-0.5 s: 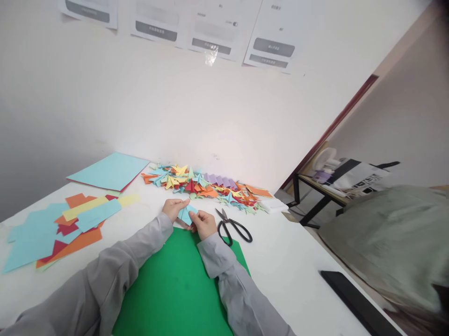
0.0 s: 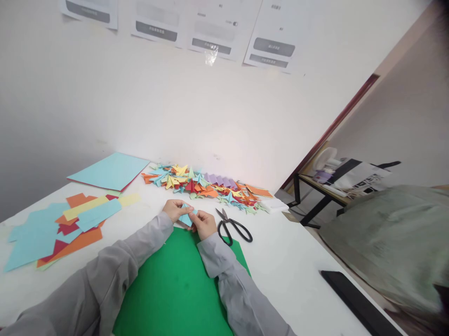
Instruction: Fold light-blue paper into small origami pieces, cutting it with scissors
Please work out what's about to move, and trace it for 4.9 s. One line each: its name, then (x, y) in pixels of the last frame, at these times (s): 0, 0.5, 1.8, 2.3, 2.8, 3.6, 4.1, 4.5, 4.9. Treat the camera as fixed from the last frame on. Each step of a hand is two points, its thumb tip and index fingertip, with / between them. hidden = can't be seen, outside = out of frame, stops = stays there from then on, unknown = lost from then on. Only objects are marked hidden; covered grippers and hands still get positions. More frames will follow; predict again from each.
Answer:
left hand: (194, 209)/(191, 208) (189, 204)/(189, 196) (192, 206)/(190, 201) (191, 205)/(189, 199) (191, 204)/(188, 199) (193, 209)/(191, 199) (191, 205)/(191, 200) (186, 204)/(187, 196) (193, 207)/(189, 196)

